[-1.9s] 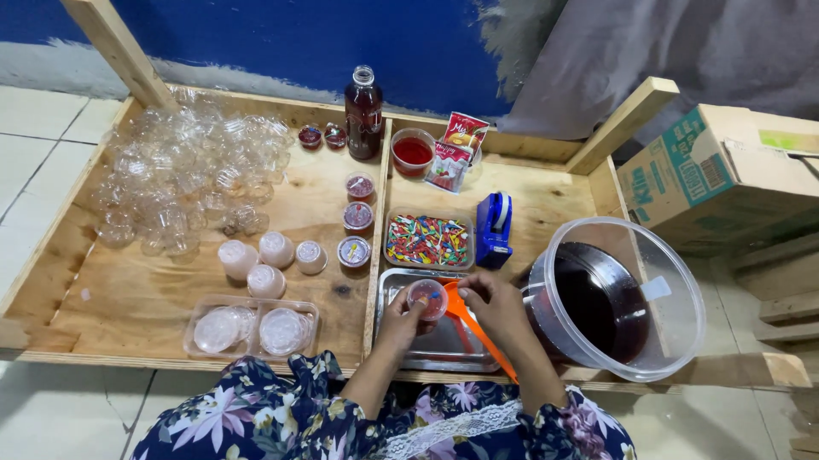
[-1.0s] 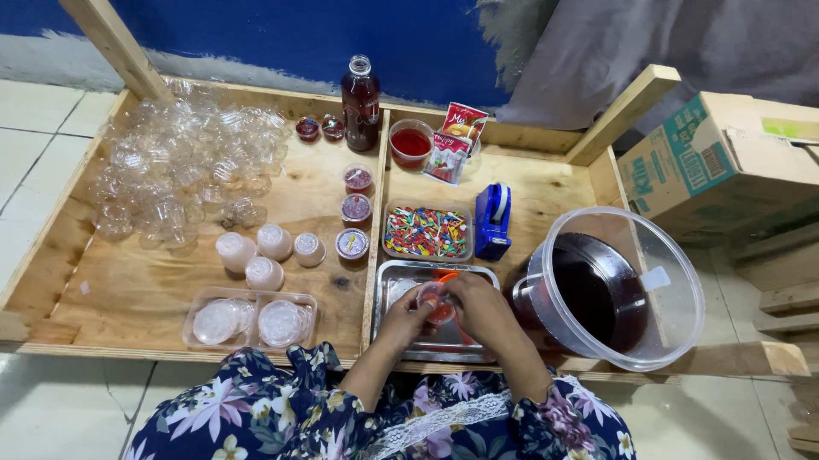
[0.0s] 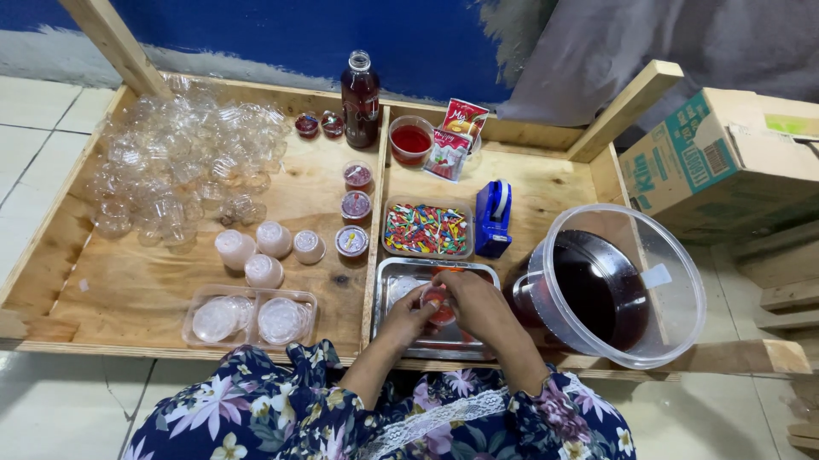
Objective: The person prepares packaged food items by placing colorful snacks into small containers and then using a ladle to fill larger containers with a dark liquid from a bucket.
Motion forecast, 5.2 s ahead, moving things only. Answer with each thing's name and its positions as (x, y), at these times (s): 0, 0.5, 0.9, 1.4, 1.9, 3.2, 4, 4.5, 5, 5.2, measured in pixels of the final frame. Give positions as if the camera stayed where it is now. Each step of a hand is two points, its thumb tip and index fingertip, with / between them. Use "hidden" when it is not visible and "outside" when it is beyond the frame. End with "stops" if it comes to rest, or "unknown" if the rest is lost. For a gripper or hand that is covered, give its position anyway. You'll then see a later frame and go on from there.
left hand: (439, 302)/(436, 283) (445, 305)/(442, 286) (444, 314)/(443, 291) (441, 310)/(440, 290) (431, 300)/(431, 279) (432, 302)/(429, 282) (424, 290)/(425, 281) (431, 289)/(430, 279) (434, 301)/(432, 282) (426, 288)/(428, 279)
right hand: (448, 301)/(438, 287) (446, 301)/(432, 276) (442, 303)/(429, 277) (439, 295)/(443, 268) (429, 294)/(434, 277) (431, 291)/(431, 281) (424, 303)/(427, 280) (432, 285)/(431, 276) stops

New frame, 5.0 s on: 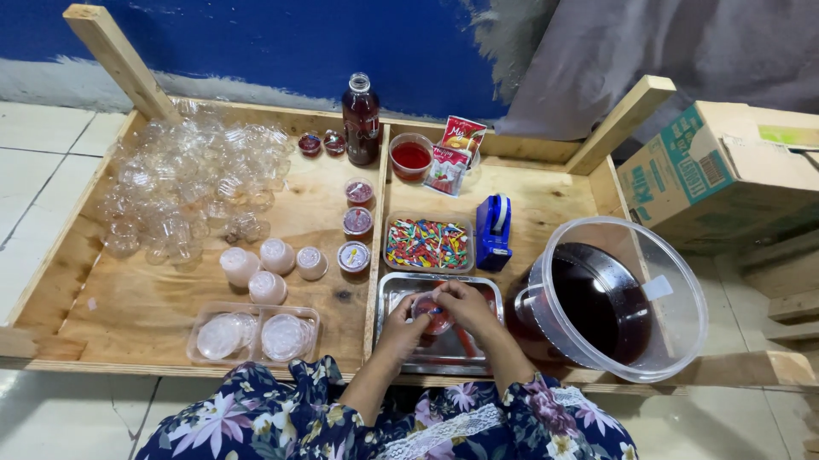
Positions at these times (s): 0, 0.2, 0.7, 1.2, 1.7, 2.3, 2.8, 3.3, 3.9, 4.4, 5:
left hand: (434, 317)/(432, 297) (426, 303)/(428, 295) (428, 309)/(425, 299) (432, 310)/(428, 299) (432, 316)/(429, 300) (423, 305)/(421, 298) (423, 309)/(422, 297) (433, 315)/(428, 300) (422, 305)/(422, 299) (428, 309)/(426, 296) (421, 304)/(422, 298)
right hand: (434, 297)/(432, 295) (433, 297)/(430, 293) (421, 321)/(422, 294) (427, 309)/(428, 294) (432, 300)/(431, 294) (420, 311)/(418, 291) (425, 308)/(421, 294) (429, 297)/(426, 293) (418, 320)/(420, 294) (426, 301)/(425, 293) (423, 296)/(421, 292)

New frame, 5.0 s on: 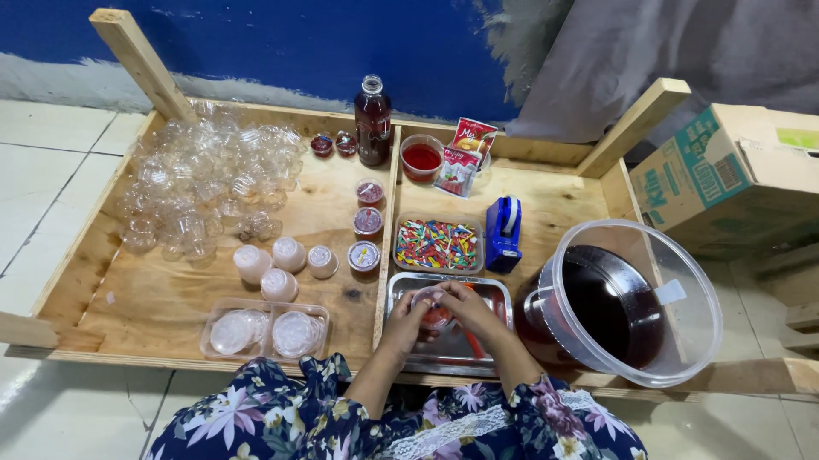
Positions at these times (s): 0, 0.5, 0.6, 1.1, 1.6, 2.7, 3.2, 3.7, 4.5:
small lidded cup of red liquid: (433, 308) (428, 305) (429, 307) (420, 301) (358, 287) (354, 290) stops
left hand: (431, 303)/(432, 296) (428, 299)/(428, 293) (431, 302)/(429, 295) (423, 300)/(415, 289) (364, 289)/(350, 276) (360, 282)/(360, 283) (368, 306)/(344, 301) (293, 259)/(301, 258) (286, 267)/(311, 264)
right hand: (433, 294)/(431, 291) (431, 311)/(431, 290) (435, 302)/(431, 291) (424, 286)/(424, 283) (358, 270)/(362, 270) (355, 269)/(357, 272) (362, 268)/(359, 260) (325, 254)/(322, 236) (312, 269)/(311, 245)

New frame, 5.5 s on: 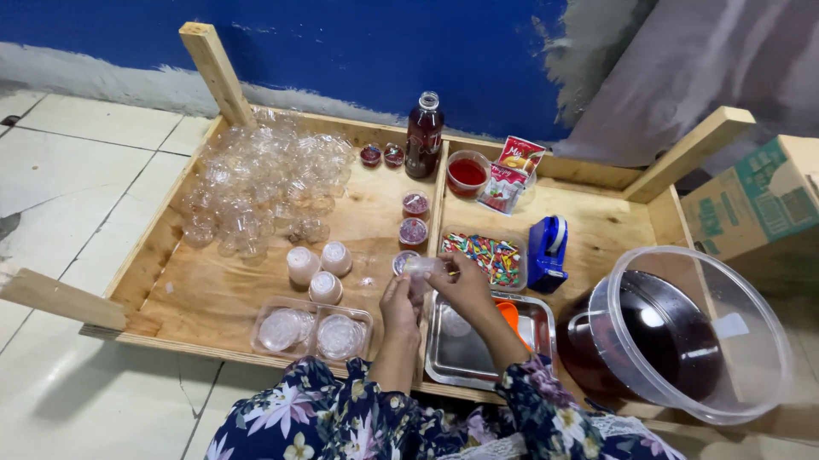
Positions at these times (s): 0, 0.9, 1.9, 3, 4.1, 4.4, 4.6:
small clear plastic cup: (420, 272) (463, 317) (463, 303) (488, 310) (514, 332) stops
orange plastic ladle: (520, 340) hidden (520, 341) (707, 282) (674, 333) (652, 334) (665, 313)
left hand: (409, 276)/(413, 275) (446, 327)/(440, 303) (490, 320)/(454, 271) (514, 330)/(477, 276) (532, 351)/(515, 297) stops
right hand: (429, 277)/(438, 256) (467, 320)/(479, 298) (532, 352)/(538, 353) (761, 306)/(749, 299) (669, 332)/(657, 329) (666, 322)/(652, 323) (703, 308)/(685, 304)

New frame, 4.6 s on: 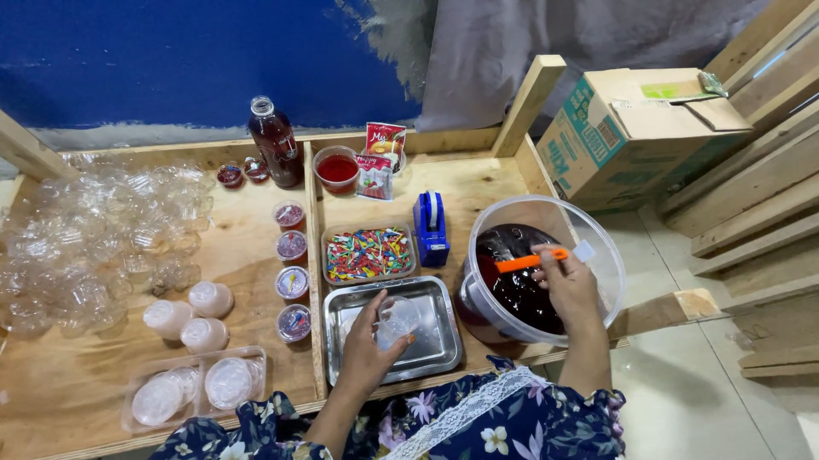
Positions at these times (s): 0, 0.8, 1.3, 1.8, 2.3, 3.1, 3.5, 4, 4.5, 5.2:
orange plastic ladle: (520, 263) (557, 277) (517, 268) (545, 245) (548, 275) (546, 237) (556, 267) (518, 286) (548, 238) (542, 288)
right hand: (545, 251)/(533, 250) (554, 278)/(554, 278) (534, 262)/(525, 257) (559, 254)/(550, 241) (543, 276)/(540, 278) (569, 244)/(565, 233) (551, 267)/(543, 262) (524, 273)/(516, 277) (574, 246)/(569, 235) (541, 275)/(545, 283)

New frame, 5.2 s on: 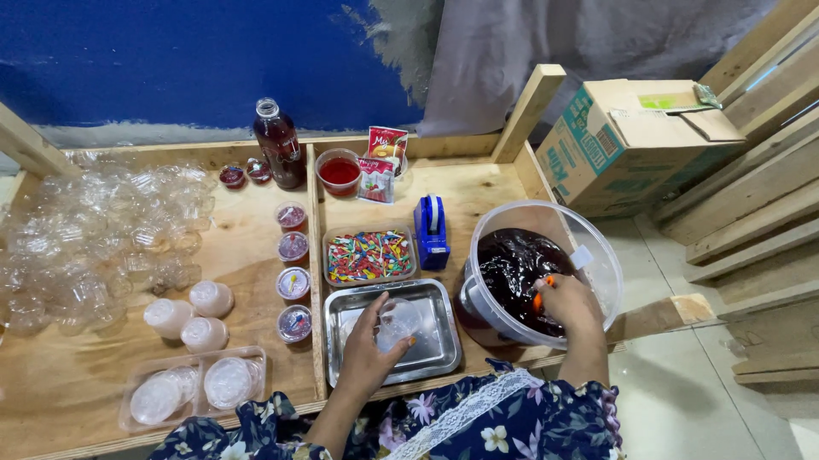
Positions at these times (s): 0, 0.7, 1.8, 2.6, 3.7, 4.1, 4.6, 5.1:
small clear plastic cup: (397, 323) (397, 323) (398, 325) (385, 316) (364, 305) (374, 310) (375, 312) (369, 308)
orange plastic ladle: (541, 293) (536, 246) (532, 268) (561, 260) (470, 262) (558, 263) (561, 267) (502, 267)
left hand: (411, 340)/(386, 292) (413, 340)/(387, 293) (414, 343)/(389, 294) (401, 332)/(371, 289) (380, 319)/(346, 279) (391, 326)/(368, 284) (394, 327)/(357, 281) (386, 324)/(355, 285)
right hand: (540, 279)/(543, 288) (551, 256)/(544, 244) (576, 253)/(562, 259) (645, 271)/(619, 271) (537, 272)/(523, 271) (593, 262)/(589, 264) (613, 267)/(607, 270) (570, 269)/(556, 272)

